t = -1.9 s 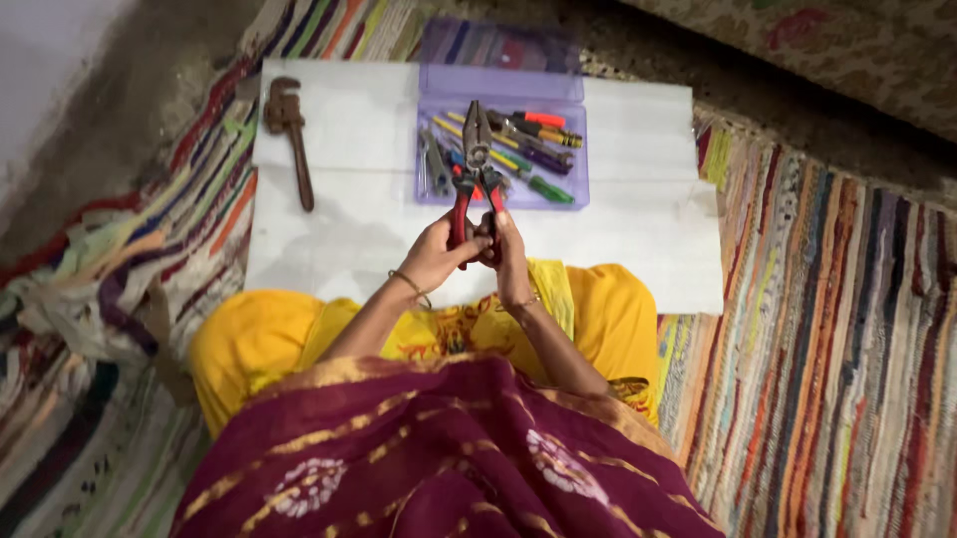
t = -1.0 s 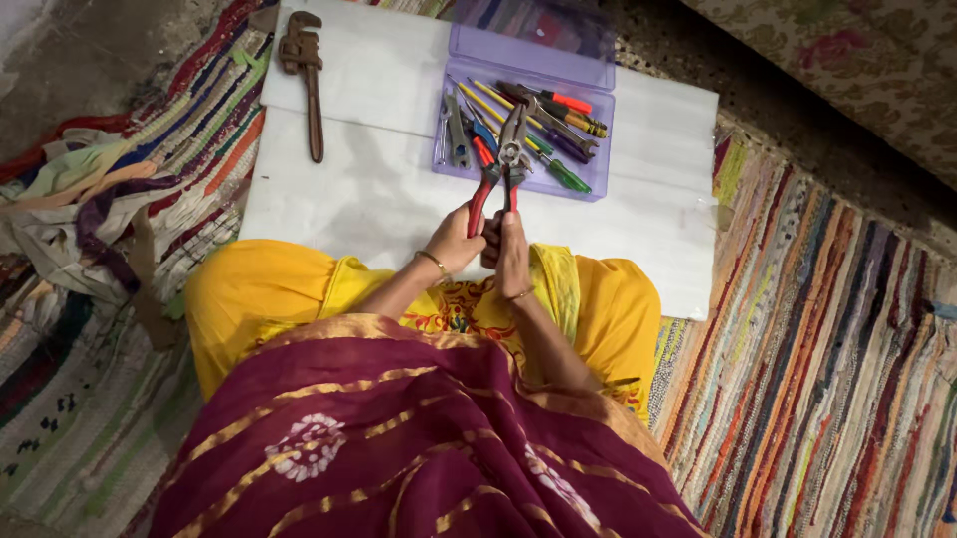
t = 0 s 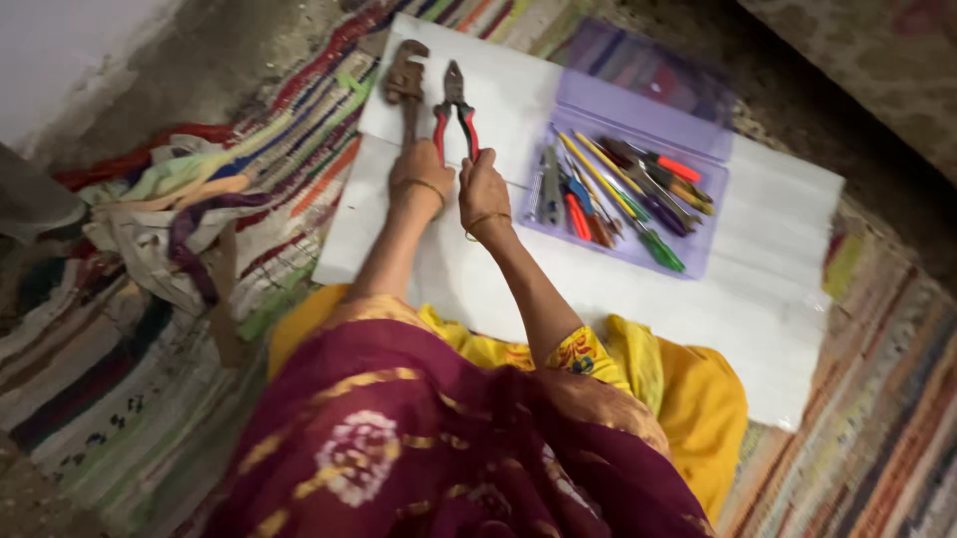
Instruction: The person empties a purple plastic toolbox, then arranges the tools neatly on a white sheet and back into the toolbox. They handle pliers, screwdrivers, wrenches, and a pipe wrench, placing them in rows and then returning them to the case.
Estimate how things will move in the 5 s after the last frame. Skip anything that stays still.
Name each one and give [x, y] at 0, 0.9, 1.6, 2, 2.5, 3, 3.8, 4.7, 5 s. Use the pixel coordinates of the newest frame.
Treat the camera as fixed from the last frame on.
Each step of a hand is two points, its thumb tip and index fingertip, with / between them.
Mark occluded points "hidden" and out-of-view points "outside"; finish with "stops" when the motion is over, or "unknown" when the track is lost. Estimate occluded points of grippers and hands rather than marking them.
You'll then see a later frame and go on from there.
yellow handled pliers: [658, 173] [658, 173] [658, 173] [658, 173] [658, 173] [680, 192] [640, 221] [616, 218] [624, 215]
left hand: [450, 167]/[435, 162] [471, 181]/[463, 163] [567, 276]/[577, 248] [566, 277]/[572, 256] [575, 279]/[583, 259] [566, 268]/[586, 247] [598, 296]/[599, 280] [587, 285]/[591, 260] [587, 282]/[596, 262]
right hand: [465, 160]/[479, 163] [502, 227]/[508, 219] [654, 291]/[648, 285] [678, 278]/[673, 273] [713, 243]/[719, 226] [711, 202]/[719, 209] [649, 281]/[624, 298] [615, 276]/[608, 264] [612, 278]/[602, 269]

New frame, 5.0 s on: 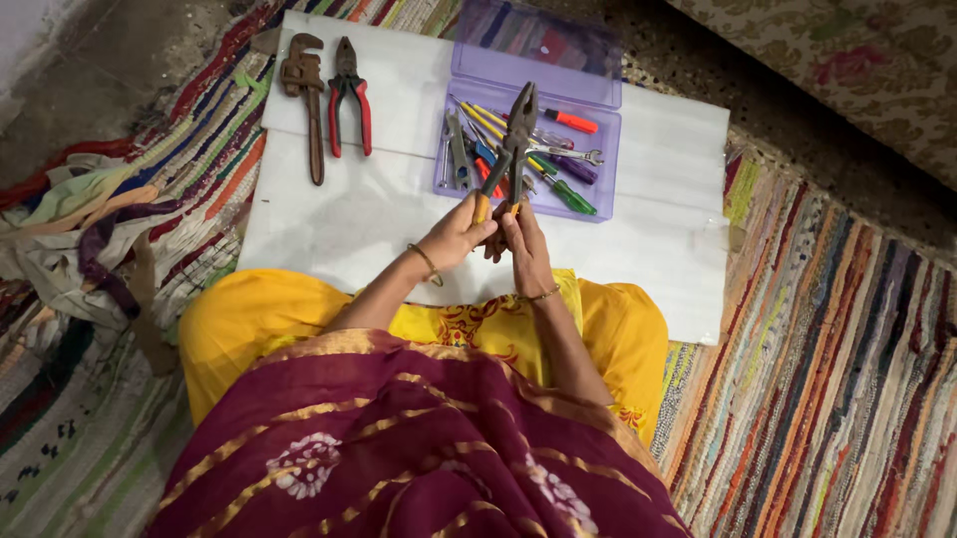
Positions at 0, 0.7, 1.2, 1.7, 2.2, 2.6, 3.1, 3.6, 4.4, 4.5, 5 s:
yellow handled pliers: [513, 149] [486, 124] [390, 84] [385, 69] [394, 79] stops
large silver spanner: [565, 151] [565, 151] [565, 151] [565, 151] [565, 151] [565, 151] [577, 147] [587, 155] [485, 188] [484, 187] [501, 200]
left hand: [493, 224]/[499, 204] [473, 195]/[472, 187] [401, 144]/[375, 117] [424, 141]/[405, 128] [446, 165]/[443, 152] [462, 193]/[448, 154] [464, 200]/[453, 159] [469, 185]/[465, 154] [464, 166]/[465, 154] [458, 164]/[460, 156] [454, 190]/[456, 186]
right hand: [507, 214]/[498, 207] [482, 214]/[491, 188] [408, 146]/[421, 136] [407, 131]/[428, 120] [513, 168]/[510, 167] [588, 217]/[585, 211] [611, 172]/[614, 161] [605, 173]/[612, 172] [510, 233]/[499, 216] [518, 226]/[513, 213] [548, 210]/[546, 200]

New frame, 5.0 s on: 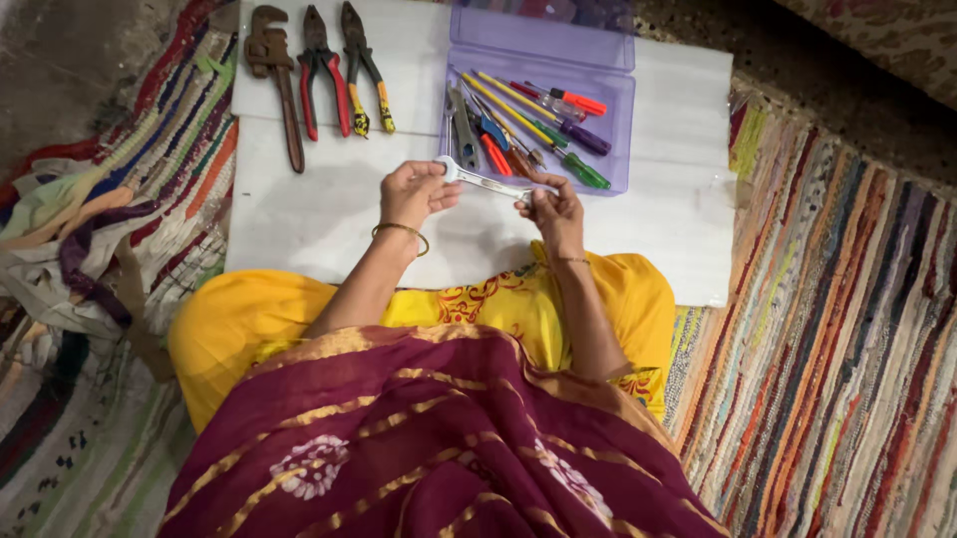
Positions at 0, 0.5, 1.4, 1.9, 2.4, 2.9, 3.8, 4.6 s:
large silver spanner: [487, 182] [497, 177] [656, 124] [643, 122] stops
dull grey flat spanner: [462, 127] [462, 127] [462, 127] [462, 127] [463, 121] [513, 128] [646, 136] [653, 123]
left hand: [437, 177]/[439, 172] [460, 185]/[448, 139] [474, 205]/[477, 170] [470, 207]/[471, 177] [466, 207]/[468, 177] [495, 178]/[492, 155] [645, 209]/[655, 172] [470, 214]/[468, 194]
right hand: [538, 189]/[535, 178] [533, 212]/[524, 215] [659, 158]/[661, 157] [606, 138]/[609, 130] [460, 149]/[484, 143] [527, 148]/[529, 159] [668, 165]/[669, 160] [464, 148]/[467, 145]

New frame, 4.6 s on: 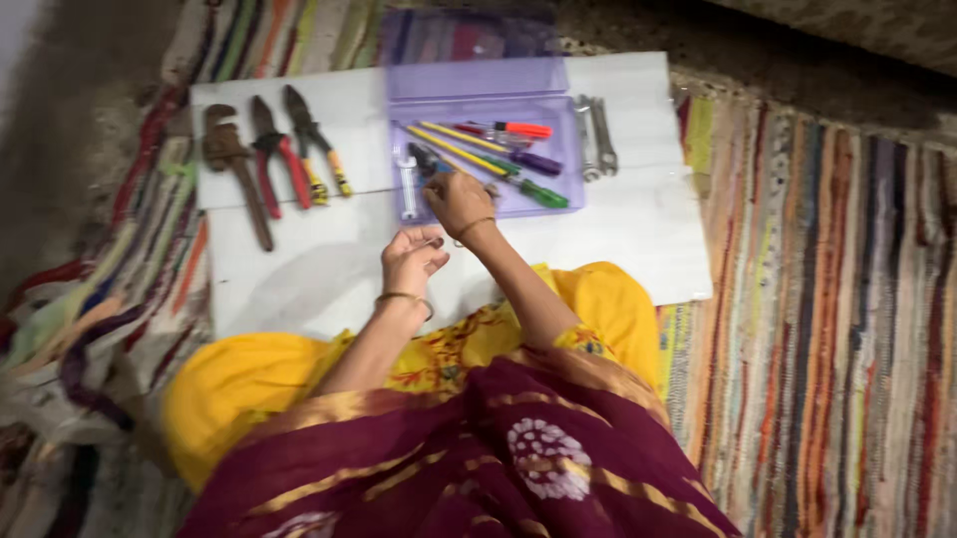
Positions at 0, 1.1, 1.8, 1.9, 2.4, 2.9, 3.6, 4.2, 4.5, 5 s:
small silver spanner: [407, 187] [617, 155] [635, 124] [636, 122] [620, 136] stops
blue handled wire stripper: [428, 164] [428, 164] [428, 164] [428, 164] [428, 164] [433, 162] [467, 184] [357, 134] [340, 127] [345, 129]
left hand: [439, 250]/[435, 233] [440, 233]/[441, 213] [456, 241]/[462, 223] [456, 238]/[463, 222] [424, 223]/[428, 209] [435, 213]/[422, 192] [460, 227]/[463, 222] [383, 205]/[351, 180] [373, 209]/[351, 187] [383, 196]/[381, 192]
right hand: [425, 193]/[429, 189] [615, 174]/[615, 176] [649, 141]/[651, 137] [653, 135]/[654, 128] [472, 165]/[478, 152] [470, 180]/[475, 177] [495, 221]/[496, 215] [389, 160]/[391, 149] [372, 149]/[373, 137] [393, 172]/[388, 165]

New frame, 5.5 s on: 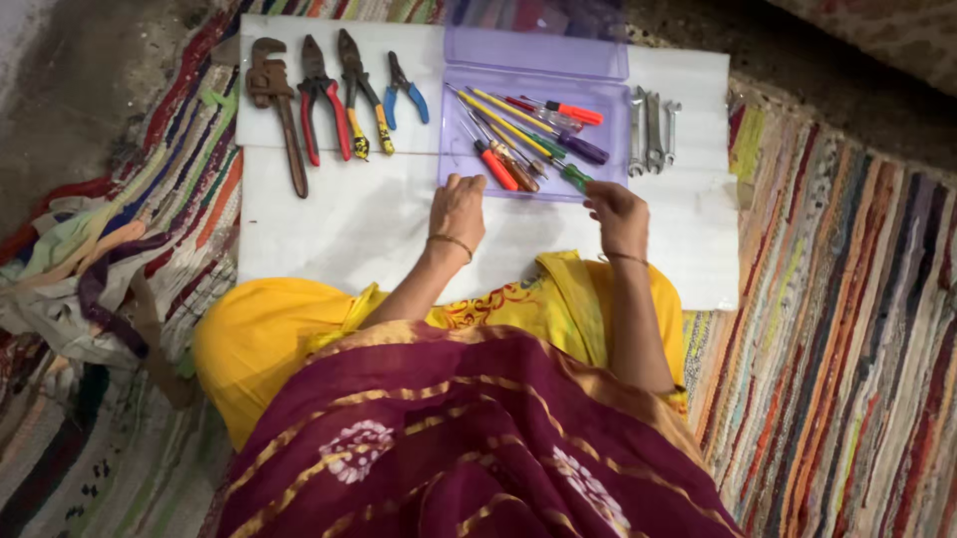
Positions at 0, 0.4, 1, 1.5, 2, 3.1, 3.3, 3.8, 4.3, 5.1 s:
long green handled screwdriver: [538, 149] [541, 153] [546, 147] [544, 145] [544, 143] [463, 125] [473, 133] [534, 112] [646, 139] [705, 138]
left hand: [471, 202]/[482, 185] [470, 206]/[482, 194] [477, 204]/[488, 191] [483, 199]/[489, 189] [485, 199]/[491, 186] [453, 141]/[465, 143] [471, 160]/[482, 164] [482, 203]/[492, 172] [482, 196]/[486, 177] [485, 193]/[489, 174]
right hand: [595, 198]/[588, 185] [586, 199]/[584, 187] [602, 181]/[598, 176] [592, 156]/[597, 138] [587, 152]/[597, 145] [502, 192]/[490, 189] [481, 203]/[468, 197] [543, 173]/[532, 168] [680, 194]/[674, 175] [706, 173]/[712, 153]

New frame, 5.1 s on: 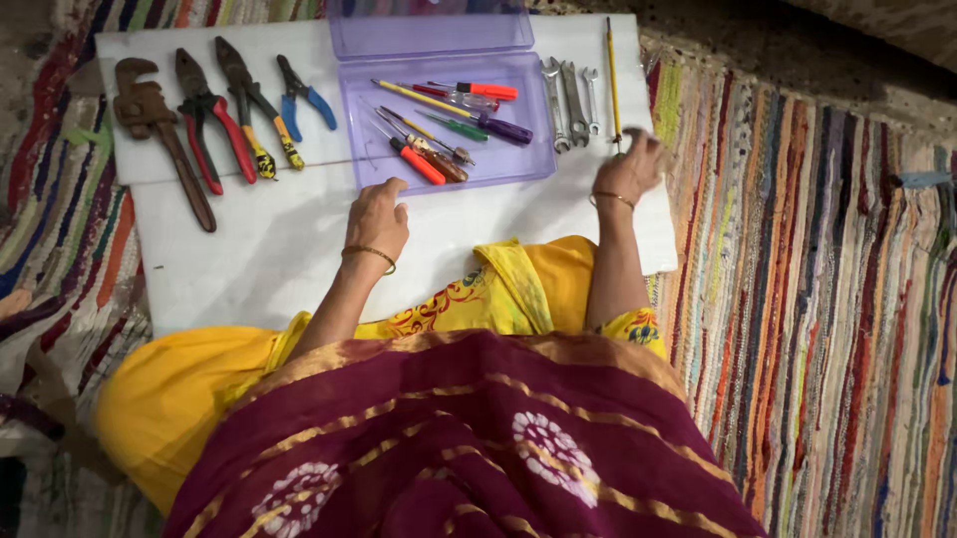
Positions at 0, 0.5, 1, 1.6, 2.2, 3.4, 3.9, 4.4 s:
purple handled screwdriver: [465, 115] [465, 115] [464, 121] [639, 126] [623, 114] [630, 125] stops
brown handled screwdriver: [429, 154] [429, 154] [429, 154] [429, 154] [429, 154] [574, 129] [652, 132] [644, 136]
right hand: [623, 151]/[626, 131] [444, 150]/[449, 145] [509, 144]/[511, 128] [649, 163]/[662, 166] [595, 144]/[625, 132] [572, 147]/[581, 156] [650, 149]/[667, 166] [571, 121]/[571, 118]

